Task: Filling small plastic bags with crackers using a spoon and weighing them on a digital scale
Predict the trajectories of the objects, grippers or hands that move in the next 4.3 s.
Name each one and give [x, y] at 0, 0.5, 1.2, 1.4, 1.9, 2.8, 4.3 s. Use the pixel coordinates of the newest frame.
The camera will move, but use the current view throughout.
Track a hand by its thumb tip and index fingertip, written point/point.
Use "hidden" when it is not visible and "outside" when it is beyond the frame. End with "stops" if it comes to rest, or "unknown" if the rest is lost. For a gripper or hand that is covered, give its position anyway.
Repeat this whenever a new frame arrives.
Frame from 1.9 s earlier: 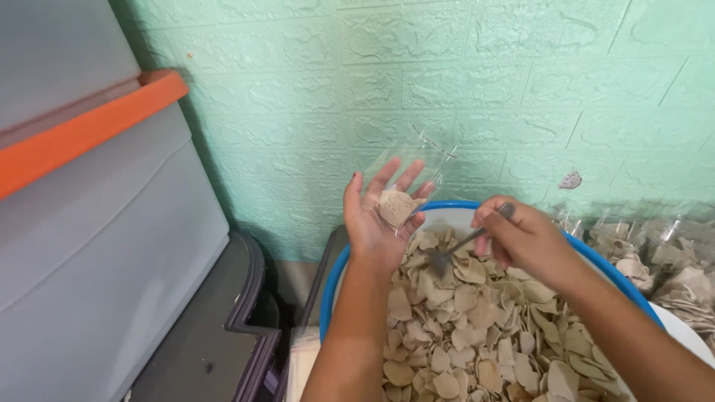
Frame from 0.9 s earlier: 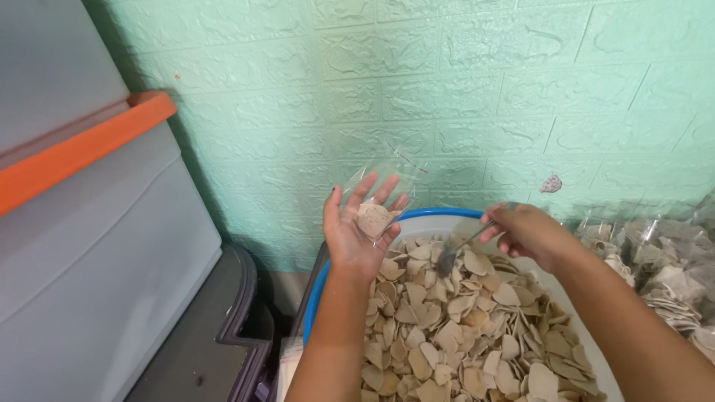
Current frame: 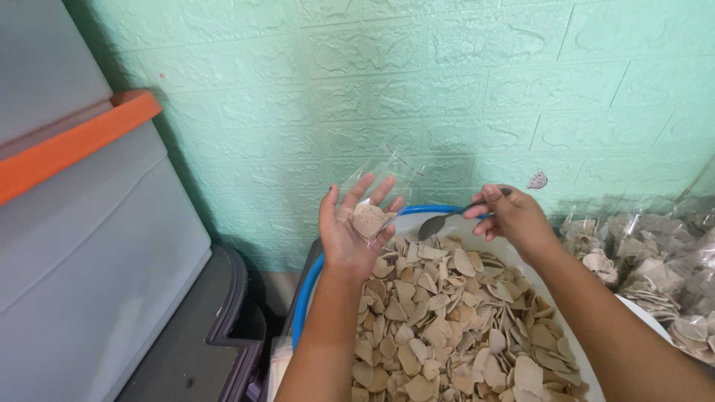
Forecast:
small clear plastic bag of crackers: [374, 203] [384, 209] [378, 219] [384, 226] [393, 222] [380, 206] [387, 207]
metal spoon: [460, 211] [466, 236] [476, 216] [491, 194] [486, 185] [469, 223] [460, 235]
left hand: [335, 184]/[372, 176] [346, 185]/[384, 182] [343, 198]/[371, 198] [353, 202]/[379, 206] [358, 202]/[389, 205] [339, 190]/[377, 184] [347, 187]/[385, 183]
right hand: [486, 183]/[474, 200] [476, 218]/[467, 234] [512, 190]/[497, 203] [534, 176]/[515, 186] [535, 171]/[511, 180] [490, 200]/[481, 214] [477, 215]/[468, 227]

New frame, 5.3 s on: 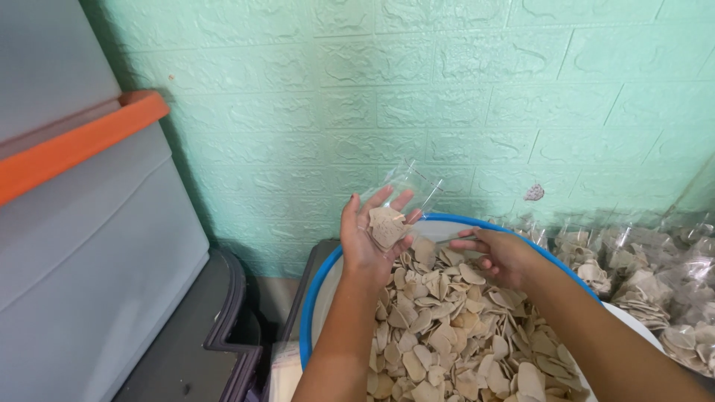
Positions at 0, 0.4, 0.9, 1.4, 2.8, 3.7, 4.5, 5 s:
small clear plastic bag of crackers: [394, 212] [390, 216] [380, 230] [390, 227] [383, 218] stops
metal spoon: [450, 241] [451, 237] [468, 211] [446, 214] [483, 192] [485, 226] [473, 240] [468, 245]
left hand: [356, 194]/[391, 190] [353, 197]/[387, 195] [350, 210]/[374, 212] [361, 211]/[386, 214] [344, 206]/[377, 201] [343, 200]/[378, 195] [347, 201]/[382, 196] [350, 202]/[384, 197]
right hand: [476, 231]/[460, 235] [475, 227]/[458, 232] [504, 196]/[486, 203] [479, 203]/[463, 204] [522, 190]/[502, 190] [511, 202]/[495, 215] [496, 215]/[484, 231] [491, 221]/[478, 234]

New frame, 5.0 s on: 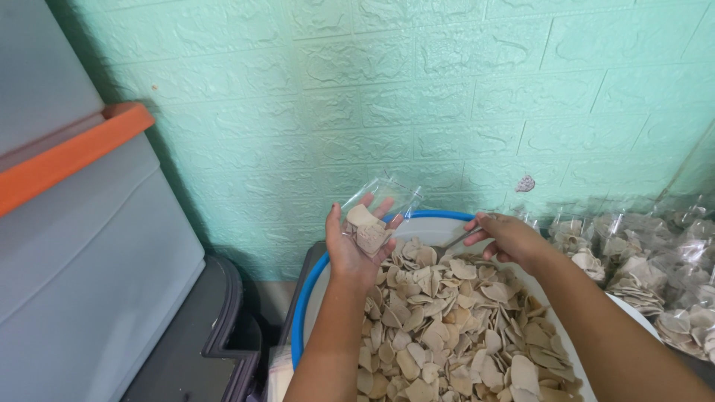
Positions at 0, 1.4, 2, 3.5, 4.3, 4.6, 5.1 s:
small clear plastic bag of crackers: [373, 218] [377, 230] [354, 207] [357, 209] [379, 225] [392, 227] [350, 211]
metal spoon: [459, 240] [459, 198] [478, 189] [461, 240] [448, 196] [442, 194] [474, 206]
left hand: [337, 204]/[371, 197] [347, 214]/[374, 213] [310, 206]/[342, 190] [320, 205]/[344, 192] [343, 214]/[370, 208] [354, 212]/[385, 207] [318, 207]/[341, 193]
right hand: [480, 215]/[469, 229] [494, 181]/[475, 193] [524, 179]/[498, 184] [489, 217]/[476, 227] [479, 185]/[465, 193] [477, 185]/[458, 191] [506, 177]/[487, 192]

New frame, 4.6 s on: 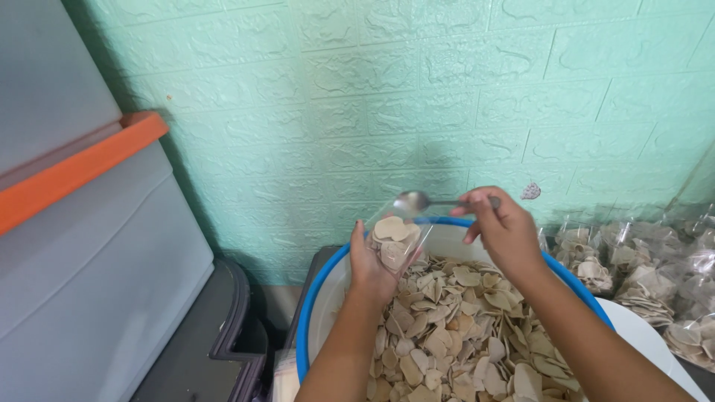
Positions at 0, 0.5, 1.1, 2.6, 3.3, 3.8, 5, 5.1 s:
small clear plastic bag of crackers: [397, 234] [356, 219] [354, 216] [362, 221] [365, 220] [365, 220] [374, 227] [378, 228]
metal spoon: [446, 203] [479, 215] [503, 230] [490, 303] [464, 283] [468, 280] [475, 233] [480, 220]
left hand: [359, 219]/[390, 214] [324, 214]/[347, 200] [337, 207]/[342, 200] [329, 210]/[353, 200] [332, 210]/[357, 201] [332, 209]/[357, 200] [340, 213]/[365, 206] [343, 214]/[369, 209]
right hand: [480, 194]/[462, 200] [510, 186]/[492, 201] [525, 190]/[509, 213] [476, 257]/[487, 278] [459, 248]/[461, 270] [468, 245]/[467, 267] [504, 195]/[490, 215] [520, 188]/[502, 207]

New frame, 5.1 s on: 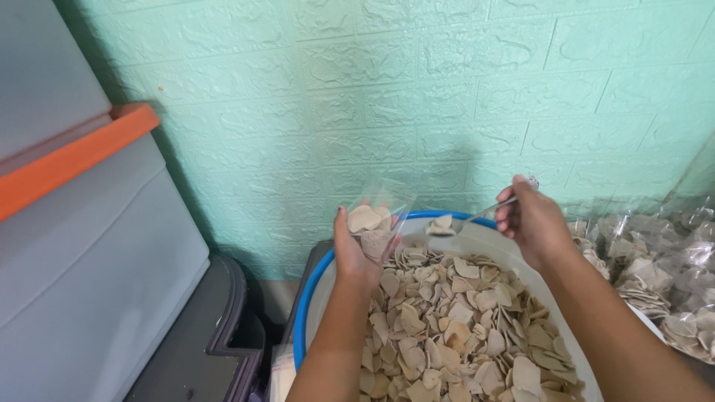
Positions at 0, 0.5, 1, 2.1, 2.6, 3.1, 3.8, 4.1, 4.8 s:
small clear plastic bag of crackers: [375, 221] [398, 230] [351, 216] [367, 215] [368, 214] [368, 214] [365, 217] [371, 224] [396, 230]
metal spoon: [479, 213] [464, 201] [492, 212] [454, 255] [446, 268] [444, 263] [450, 246] [462, 222] [445, 200]
left hand: [340, 208]/[366, 203] [367, 210]/[391, 208] [315, 211]/[342, 197] [329, 206]/[360, 193] [331, 205]/[363, 193] [332, 206]/[362, 193] [328, 208]/[356, 198] [336, 212]/[362, 205] [361, 211]/[390, 206]
right hand: [519, 180]/[501, 199] [500, 179]/[483, 193] [526, 176]/[506, 198] [452, 224]/[458, 238] [450, 243]/[449, 255] [451, 241]/[448, 255] [465, 221]/[458, 234] [490, 193]/[483, 206] [477, 182]/[465, 197]

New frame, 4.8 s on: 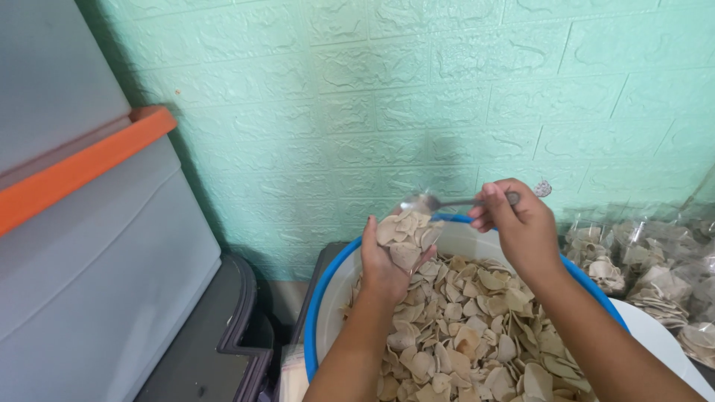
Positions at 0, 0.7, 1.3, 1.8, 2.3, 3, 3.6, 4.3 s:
small clear plastic bag of crackers: [408, 232] [375, 213] [368, 211] [370, 211] [366, 211] [367, 210] stops
metal spoon: [458, 203] [491, 199] [472, 268] [477, 254] [475, 260] [468, 249] [466, 252] [477, 250]
left hand: [373, 214]/[402, 208] [356, 204]/[369, 193] [354, 206]/[360, 196] [336, 206]/[357, 191] [357, 206]/[357, 200] [357, 206]/[358, 198] [360, 205]/[362, 199] [364, 206]/[365, 200]
right hand: [490, 186]/[478, 200] [533, 178]/[516, 192] [477, 216]/[477, 237] [469, 221]/[480, 237] [472, 217]/[478, 237] [465, 227]/[472, 236] [455, 236]/[464, 241] [475, 217]/[479, 231]

